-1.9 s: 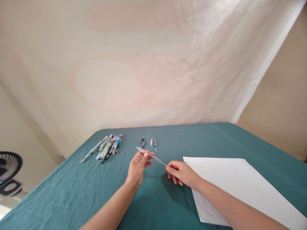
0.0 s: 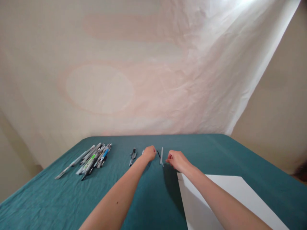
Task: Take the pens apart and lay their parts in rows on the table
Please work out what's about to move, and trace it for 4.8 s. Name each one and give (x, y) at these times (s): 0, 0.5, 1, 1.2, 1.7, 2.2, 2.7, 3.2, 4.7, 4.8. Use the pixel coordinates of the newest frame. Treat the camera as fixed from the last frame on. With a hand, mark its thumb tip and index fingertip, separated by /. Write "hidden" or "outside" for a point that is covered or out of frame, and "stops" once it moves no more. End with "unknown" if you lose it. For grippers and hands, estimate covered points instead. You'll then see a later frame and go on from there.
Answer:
left hand: (156, 153)/(156, 153) (155, 155)/(157, 152) (155, 154)/(154, 153) (157, 154)/(154, 153) (158, 155)/(156, 155) (157, 156)/(155, 154) (153, 153)/(153, 149) (145, 148)/(147, 147) (103, 148)/(102, 150) (98, 151)/(96, 153)
right hand: (167, 161)/(169, 161) (165, 154)/(163, 154) (163, 154)/(162, 153) (162, 154)/(162, 154) (162, 154)/(162, 154) (163, 154)/(163, 154) (164, 155)/(164, 155) (162, 155)/(161, 154) stops

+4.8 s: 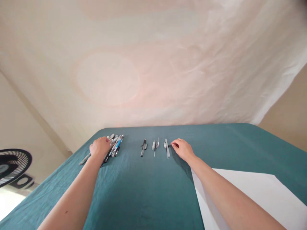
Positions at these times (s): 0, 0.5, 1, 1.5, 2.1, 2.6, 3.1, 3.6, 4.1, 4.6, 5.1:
black pen barrel with gold trim: hidden hidden (129, 152) (168, 199) (174, 189) (171, 188) (178, 192) (180, 209) (181, 212) (175, 200) (174, 197)
black pen cap: hidden hidden (134, 138) (170, 166) (167, 182) (164, 183) hidden hidden hidden hidden hidden
left hand: (110, 142)/(109, 144) (112, 149)/(110, 150) (131, 147)/(132, 150) (170, 173)/(175, 178) (171, 182)/(170, 185) (169, 179)/(167, 182) (164, 175)/(168, 171) (166, 179)/(175, 176) (168, 181)/(173, 181) (163, 176)/(168, 172) (162, 174)/(166, 170)
right hand: (173, 145)/(171, 146) (174, 145)/(172, 146) (173, 141)/(170, 140) (170, 171)/(169, 175) (172, 189)/(175, 198) (171, 186)/(174, 193) (175, 182)/(170, 187) (175, 190)/(169, 197) (175, 193)/(172, 199) (174, 184)/(168, 194) (174, 184)/(170, 192)

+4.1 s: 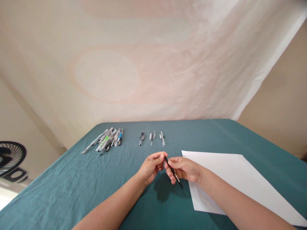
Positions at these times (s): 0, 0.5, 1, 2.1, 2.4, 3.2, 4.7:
black pen barrel with gold trim: (173, 171) (170, 166) (169, 164) (170, 165) (171, 170) (167, 168) (173, 139)
black pen refill: hidden hidden hidden hidden (161, 156) (166, 169) (172, 140)
left hand: (164, 155)/(168, 156) (160, 152)/(164, 151) (160, 151)/(162, 150) (159, 151)/(162, 150) (155, 148)/(157, 149) (160, 151)/(161, 154) (160, 151)/(160, 151)
right hand: (169, 162)/(167, 168) (169, 158)/(164, 165) (168, 158)/(165, 164) (168, 160)/(166, 164) (167, 164)/(164, 169) (165, 163)/(167, 167) (175, 136)/(174, 137)

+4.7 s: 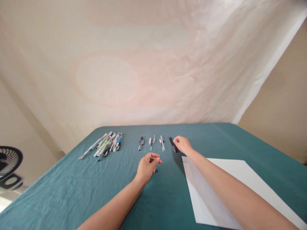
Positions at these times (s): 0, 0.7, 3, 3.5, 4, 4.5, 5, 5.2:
clear pen barrel with black grip: hidden hidden (108, 150) (113, 147) (119, 144) (126, 141) (170, 161) (170, 164)
smoky grey pen cap: hidden hidden hidden hidden hidden (118, 150) (160, 160) (160, 163)
left hand: (160, 158)/(159, 157) (170, 139)/(168, 138) unknown
right hand: (175, 141)/(174, 142) (173, 150)/(172, 143) (176, 147)/(174, 145) (177, 146)/(174, 145) (177, 145)/(174, 145) (179, 140)/(176, 139) (168, 163)/(167, 158) (166, 168)/(166, 169)

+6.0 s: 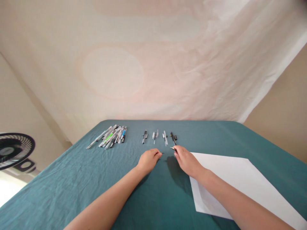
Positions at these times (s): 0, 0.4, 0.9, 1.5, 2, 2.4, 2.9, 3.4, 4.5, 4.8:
clear pen barrel with black grip: (177, 151) (177, 163) (171, 172) (171, 168) (171, 168) (172, 169) (172, 170) (172, 168) (173, 172) (175, 169)
clear pen refill: hidden hidden hidden hidden hidden hidden hidden hidden (162, 153) (148, 146)
left hand: (162, 155)/(162, 158) (165, 150)/(169, 148) (167, 153)/(171, 156) (164, 151)/(167, 151) (164, 152)/(167, 152) (165, 152)/(168, 153) (165, 153)/(168, 153) (165, 152)/(168, 153) (160, 146)/(162, 149) (142, 137)/(143, 139)
right hand: (175, 154)/(172, 150) (173, 153)/(168, 158) (169, 162)/(167, 164) (170, 158)/(166, 163) (170, 158)/(166, 163) (170, 160)/(166, 163) (169, 160)/(167, 164) (170, 159)/(167, 164) (169, 165)/(169, 166) (169, 165)/(169, 168)

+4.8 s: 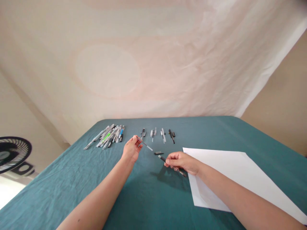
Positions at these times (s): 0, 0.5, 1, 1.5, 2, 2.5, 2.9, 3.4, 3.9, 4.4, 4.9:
clear pen barrel with black grip: (173, 166) (170, 165) (186, 136) (182, 136) (181, 136) (182, 135) (182, 135) (179, 134) stops
clear pen refill: (145, 144) (168, 166) (186, 138) (182, 137) (180, 137) hidden hidden hidden hidden hidden hidden
smoky grey pen cap: (159, 153) (159, 153) (159, 153) (159, 153) (159, 153) (159, 153) (159, 153) (159, 153) (170, 140) (183, 133) (180, 134)
left hand: (139, 136)/(140, 138) (162, 148)/(164, 152) (161, 148)/(162, 147) (162, 150)/(163, 148) (164, 146)/(165, 146) (178, 132)/(178, 132) (180, 131)/(180, 131) (156, 136)/(159, 137) (150, 148)/(153, 148) (150, 149)/(153, 150) (150, 150)/(153, 151)
right hand: (167, 162)/(167, 165) (165, 159)/(167, 161) (182, 133)/(185, 136) (181, 133)/(182, 134) (182, 139)/(183, 137) (184, 139)/(183, 137) (182, 139)/(183, 136) (170, 147)/(167, 145) (171, 141)/(171, 142) (183, 131)/(186, 135) (182, 136)/(181, 137)

